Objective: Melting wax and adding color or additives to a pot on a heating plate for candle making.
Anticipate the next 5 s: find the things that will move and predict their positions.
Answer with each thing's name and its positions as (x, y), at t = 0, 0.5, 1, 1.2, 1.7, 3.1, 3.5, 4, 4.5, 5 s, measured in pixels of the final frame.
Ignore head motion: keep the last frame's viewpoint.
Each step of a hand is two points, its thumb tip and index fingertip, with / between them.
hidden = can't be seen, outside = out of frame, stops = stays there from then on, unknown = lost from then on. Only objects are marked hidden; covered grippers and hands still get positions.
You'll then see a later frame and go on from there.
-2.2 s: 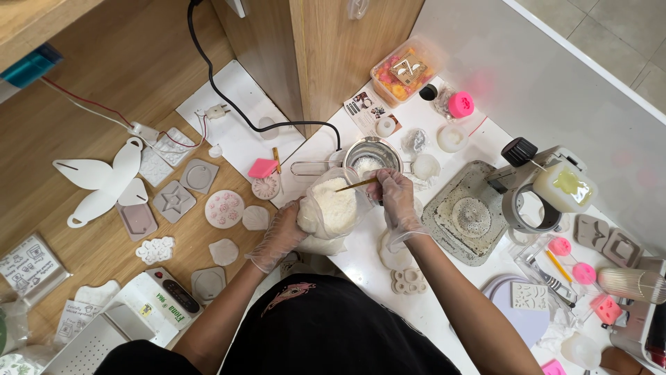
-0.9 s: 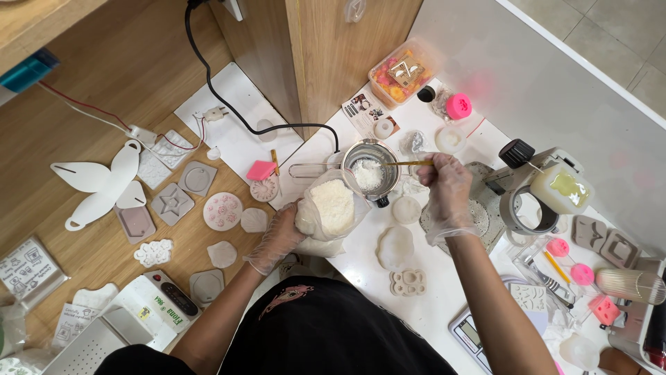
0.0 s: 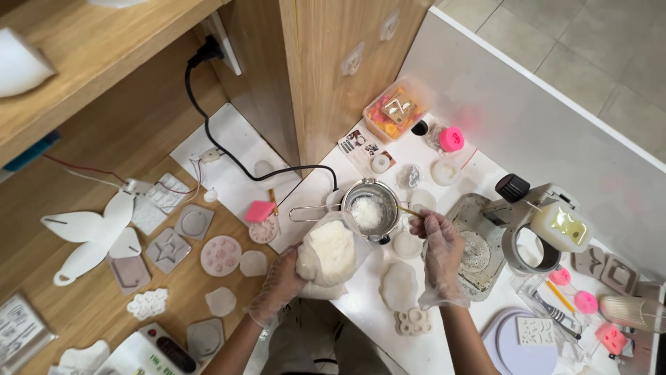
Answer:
clear plastic bag of white wax flakes: (329, 255) (327, 257) (326, 268) (319, 272) (320, 265) (322, 264) (322, 261) (341, 264) (343, 260) (344, 258)
long gold-handled spoon: (406, 210) (390, 228) (342, 262) (328, 268) (334, 268) (340, 259) (343, 261) (370, 242) (371, 242) (378, 240)
left hand: (313, 274)/(307, 242) (314, 274)/(306, 245) (312, 291)/(305, 263) (316, 296)/(310, 268) (311, 288)/(305, 260) (303, 290)/(302, 257) (306, 288)/(302, 256) (317, 291)/(318, 260) (324, 288)/(321, 261) (327, 283)/(321, 262)
right hand: (429, 216)/(420, 210) (427, 237)/(416, 232) (361, 296)/(358, 285) (340, 303)/(340, 291) (387, 264)/(403, 251) (348, 288)/(347, 274) (344, 286)/(347, 270) (393, 242)/(383, 246) (396, 242)/(392, 243) (409, 238)/(401, 239)

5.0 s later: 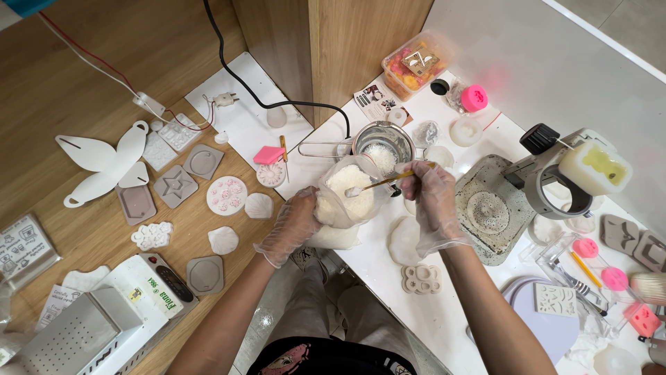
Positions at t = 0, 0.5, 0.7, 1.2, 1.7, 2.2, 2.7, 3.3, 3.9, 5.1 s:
long gold-handled spoon: (385, 181) (412, 143) (413, 140) (381, 183) (381, 181) (418, 140) (422, 142) (374, 171) (382, 168) (386, 156)
right hand: (417, 166)/(408, 166) (429, 140)/(421, 137) (441, 138)/(428, 136) (396, 164)/(388, 173) (408, 158)/(400, 164) (450, 120)/(438, 125) (446, 128)/(429, 133) (396, 158)/(387, 162) (410, 152)/(401, 154) (408, 139)/(396, 145)

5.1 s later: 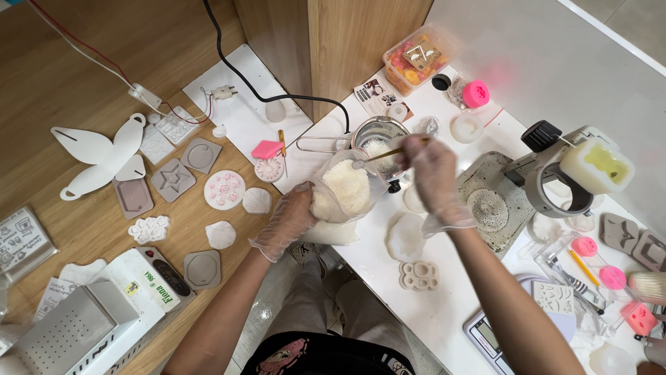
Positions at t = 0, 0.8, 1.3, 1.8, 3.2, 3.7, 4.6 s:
long gold-handled spoon: (387, 154) (369, 167) (378, 163) (387, 160) (375, 172) (374, 171) (409, 145)
right hand: (409, 138)/(398, 143) (391, 151)/(382, 155) (403, 146)/(393, 148) (419, 142)/(406, 145) (394, 156)/(384, 163) (399, 152)/(390, 158) (430, 137)/(420, 138)

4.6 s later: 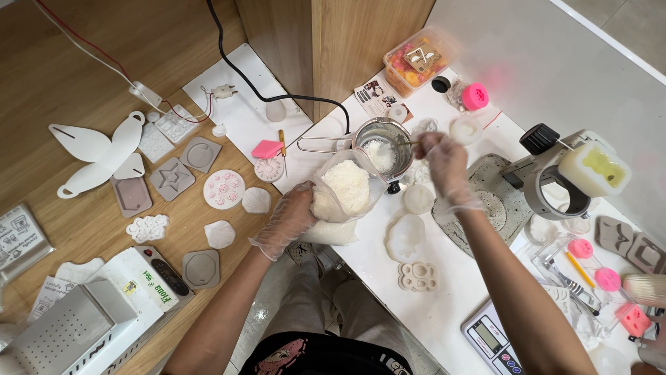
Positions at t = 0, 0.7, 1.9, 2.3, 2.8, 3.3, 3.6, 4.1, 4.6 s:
clear plastic bag of white wax flakes: (342, 191) (342, 189) (342, 188) (342, 186) (338, 189) (327, 203) stops
long gold-handled spoon: (408, 144) (375, 161) (387, 153) (419, 136) (401, 150) (360, 186) (358, 196) stops
left hand: (323, 213)/(320, 194) (325, 213)/(320, 189) (325, 209)/(320, 175) (325, 210)/(321, 175) (321, 213)/(319, 182) (303, 227)/(304, 195) (303, 227)/(305, 198) stops
right hand: (429, 137)/(419, 137) (389, 149)/(381, 153) (414, 138)/(406, 139) (439, 130)/(430, 130) (432, 136)/(418, 141) (403, 187)/(376, 170) (356, 147)/(348, 120) (324, 140)/(331, 138) (351, 95)/(351, 78)

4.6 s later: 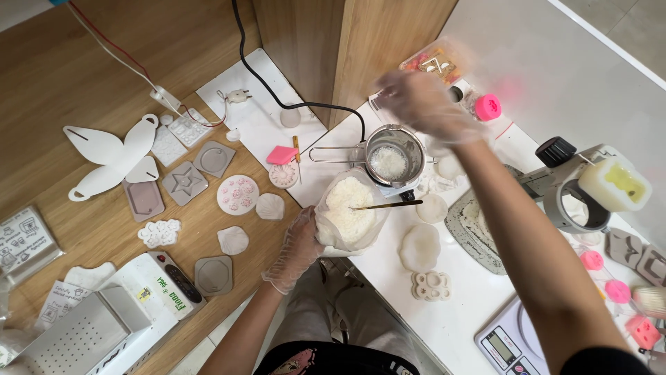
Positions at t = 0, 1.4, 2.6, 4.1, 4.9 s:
clear plastic bag of white wax flakes: (349, 211) (343, 214) (349, 219) (364, 214) (362, 206)
left hand: (324, 236)/(327, 209) (340, 261)/(317, 211) (339, 246)/(330, 217) (351, 249)/(339, 225) (351, 241)/(339, 221)
right hand: (380, 107)/(379, 89) (354, 238)/(366, 215) (354, 226)/(350, 213) (408, 123)/(406, 126) (393, 143)/(390, 139)

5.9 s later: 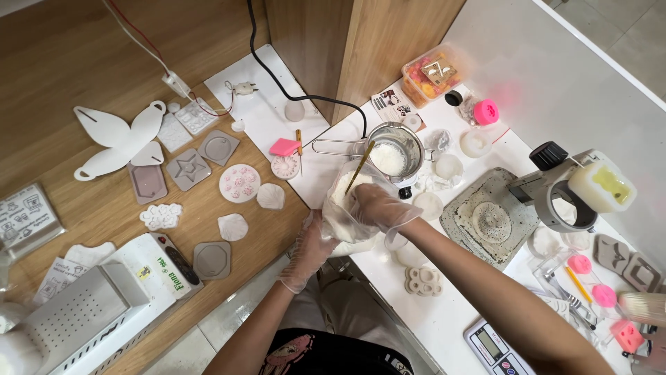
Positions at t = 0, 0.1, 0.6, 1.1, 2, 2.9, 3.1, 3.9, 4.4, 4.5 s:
right hand: (357, 216)/(358, 206) (362, 224)/(357, 209) (352, 177)/(353, 182) (355, 178)/(356, 186) (390, 130)/(387, 138) (385, 143)/(384, 138) (387, 134)/(385, 133) (400, 145)/(396, 139) (415, 186)/(402, 179) (414, 192)/(403, 185)

